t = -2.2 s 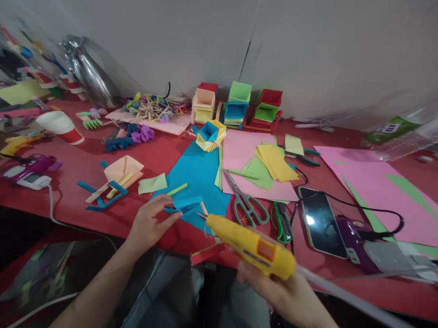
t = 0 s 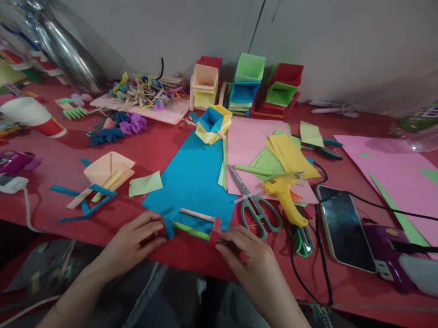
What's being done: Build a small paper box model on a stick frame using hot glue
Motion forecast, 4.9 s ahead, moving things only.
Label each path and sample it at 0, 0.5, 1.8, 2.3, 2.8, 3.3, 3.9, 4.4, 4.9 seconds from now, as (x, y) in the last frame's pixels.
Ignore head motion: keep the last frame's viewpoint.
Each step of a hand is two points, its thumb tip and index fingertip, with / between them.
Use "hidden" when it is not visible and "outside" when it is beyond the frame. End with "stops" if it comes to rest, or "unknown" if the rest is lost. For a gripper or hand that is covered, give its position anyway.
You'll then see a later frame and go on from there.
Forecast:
green rolled paper stick: (192, 231) (190, 237) (188, 250) (188, 253) (190, 253) (194, 255) stops
stick frame with blue and red triangular ends: (194, 224) (192, 226) (200, 233) (198, 235) stops
left hand: (163, 236)/(166, 233) (162, 237)/(167, 234) (172, 244)/(169, 240) (171, 244)/(169, 242) (169, 244)/(167, 244) (170, 245)/(168, 243) (169, 245)/(169, 242) (168, 243)/(165, 244) (169, 245)/(165, 243)
right hand: (224, 242)/(215, 241) (222, 241)/(213, 252) (221, 257)/(218, 265) (222, 261)/(218, 274) (224, 270)/(219, 256) (217, 262)/(220, 262) (219, 267)/(215, 261) (218, 266)/(215, 260) (216, 268)/(215, 267)

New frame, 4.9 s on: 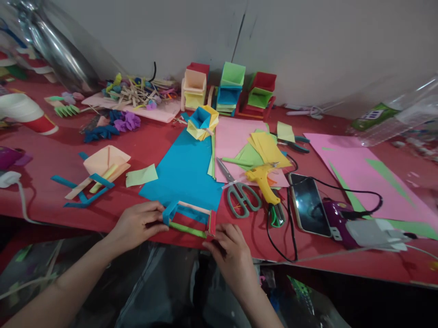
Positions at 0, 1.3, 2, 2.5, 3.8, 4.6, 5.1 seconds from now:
green rolled paper stick: (188, 230) (189, 193) (188, 193) (189, 197) (180, 219) (180, 218) (183, 215)
stick frame with blue and red triangular ends: (190, 219) (191, 184) (189, 185) (190, 187) (182, 209) (182, 208) (184, 205)
left hand: (167, 225)/(163, 225) (173, 193)/(170, 194) (172, 193)/(172, 195) (172, 193)/(171, 195) (169, 202)/(165, 207) (169, 203)/(165, 208) (164, 200)/(168, 194)
right hand: (207, 239)/(207, 238) (207, 197)/(212, 200) (207, 196)/(212, 200) (207, 198)/(212, 201) (204, 203)/(208, 212) (204, 204)/(208, 212) (204, 208)/(204, 208)

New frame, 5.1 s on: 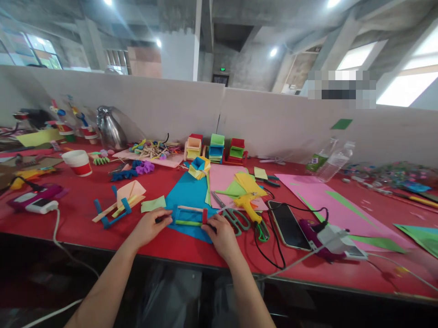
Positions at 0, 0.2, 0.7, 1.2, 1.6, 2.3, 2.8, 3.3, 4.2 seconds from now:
green rolled paper stick: (188, 223) (189, 223) (191, 221) (191, 221) (191, 221) (191, 221) (194, 222) (199, 203) (210, 203)
stick frame with blue and red triangular ends: (189, 216) (189, 216) (192, 214) (192, 214) (192, 214) (192, 214) (194, 215) (196, 197) (203, 201)
left hand: (171, 218)/(174, 216) (164, 212)/(165, 217) (193, 236)/(194, 237) (201, 232)/(199, 241) (160, 255)/(147, 272) (157, 243)/(160, 235) (165, 210)/(164, 203) (197, 181)/(201, 180) (208, 192)/(209, 190)
right hand: (203, 225)/(203, 227) (206, 223)/(204, 216) (212, 226)/(213, 231) (212, 235)/(214, 243) (224, 233)/(229, 244) (216, 235)/(212, 235) (211, 224)/(210, 217) (213, 198)/(209, 199) (210, 192)/(209, 192)

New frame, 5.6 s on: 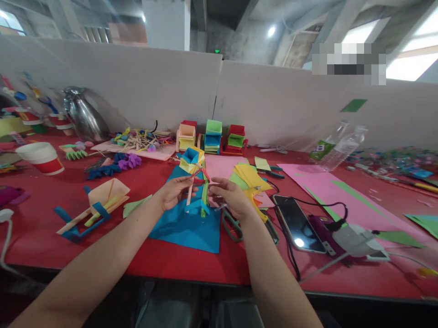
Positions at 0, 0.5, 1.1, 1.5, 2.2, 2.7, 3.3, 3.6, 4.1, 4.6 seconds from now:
green rolled paper stick: (205, 198) (199, 195) (198, 193) (194, 201) (213, 171) (209, 171) (209, 174) (209, 175) (194, 191) (188, 206)
stick frame with blue and red triangular ends: (198, 194) (193, 190) (193, 187) (190, 195) (216, 166) (212, 165) (210, 167) (210, 168) (194, 184) (189, 198)
left hand: (194, 180)/(198, 180) (189, 178)/(193, 178) (192, 178)/(193, 179) (198, 183)/(199, 188) (181, 164)/(178, 161) (198, 180)/(194, 170) (196, 178)/(191, 177) (196, 179)/(191, 178) (184, 195)/(178, 192) (176, 210)/(168, 209)
right hand: (210, 188)/(212, 180) (216, 183)/(216, 178) (218, 178)/(213, 178) (210, 192)/(206, 188) (226, 176)/(227, 178) (224, 175)/(225, 178) (222, 178)/(222, 181) (223, 177)/(222, 180) (204, 195)/(206, 197) (203, 211)/(204, 213)

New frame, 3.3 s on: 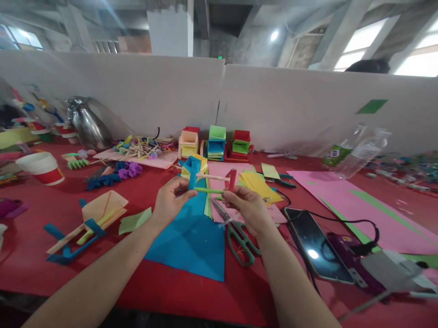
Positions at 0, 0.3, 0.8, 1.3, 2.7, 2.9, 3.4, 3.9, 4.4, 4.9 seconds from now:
green rolled paper stick: (209, 190) (209, 191) (193, 207) (188, 224) (188, 226) (188, 226) (189, 227) (188, 226) (189, 222) (195, 203)
stick frame with blue and red triangular ends: (211, 182) (210, 183) (194, 199) (189, 215) (189, 217) (189, 217) (189, 217) (189, 217) (189, 214) (193, 196)
left hand: (197, 191)/(191, 190) (196, 192)/(191, 191) (183, 209)/(178, 206) (175, 226)/(166, 224) (174, 226)/(166, 228) (174, 226)/(166, 227) (175, 224)/(166, 227) (173, 226)/(166, 227) (173, 223)/(166, 223) (179, 208)/(175, 209)
right hand: (225, 192)/(225, 195) (226, 191)/(226, 194) (206, 210)/(208, 211) (204, 227)/(206, 229) (205, 231)/(207, 226) (205, 232)/(206, 226) (204, 232)/(206, 228) (205, 230)/(208, 228) (206, 223)/(207, 217) (209, 205)/(214, 190)

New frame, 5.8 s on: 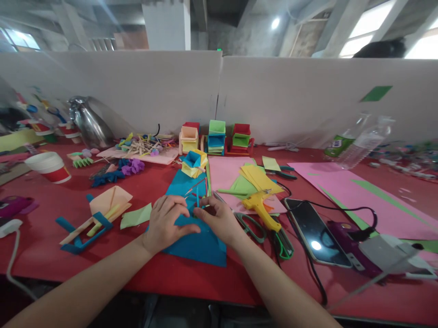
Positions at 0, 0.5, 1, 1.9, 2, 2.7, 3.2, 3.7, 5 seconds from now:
yellow hot glue gun: (256, 203) (256, 203) (256, 203) (289, 218) (272, 234) (243, 249) (244, 250) (243, 252) (273, 244)
green rolled paper stick: (202, 197) (205, 198) (199, 208) (200, 204) (199, 204) (202, 209) (202, 211) (203, 209) hidden
stick frame with blue and red triangular ends: (195, 196) (198, 190) (195, 217) (193, 211) (192, 210) (191, 213) (191, 215) (193, 216) (192, 222)
left hand: (195, 225)/(185, 215) (186, 172)/(194, 173) (192, 206)/(203, 205) (205, 209)/(210, 207) (205, 209)/(209, 206) (205, 212)/(210, 211) (206, 212)/(211, 211) (204, 213)/(210, 211) (203, 224)/(210, 215)
right hand: (194, 208)/(197, 208) (211, 198)/(210, 199) (223, 211)/(216, 199) (278, 231)/(266, 214) (262, 249)/(253, 232) (232, 262)/(230, 252) (234, 263)/(230, 259) (231, 267)/(230, 258) (258, 243)/(261, 238)

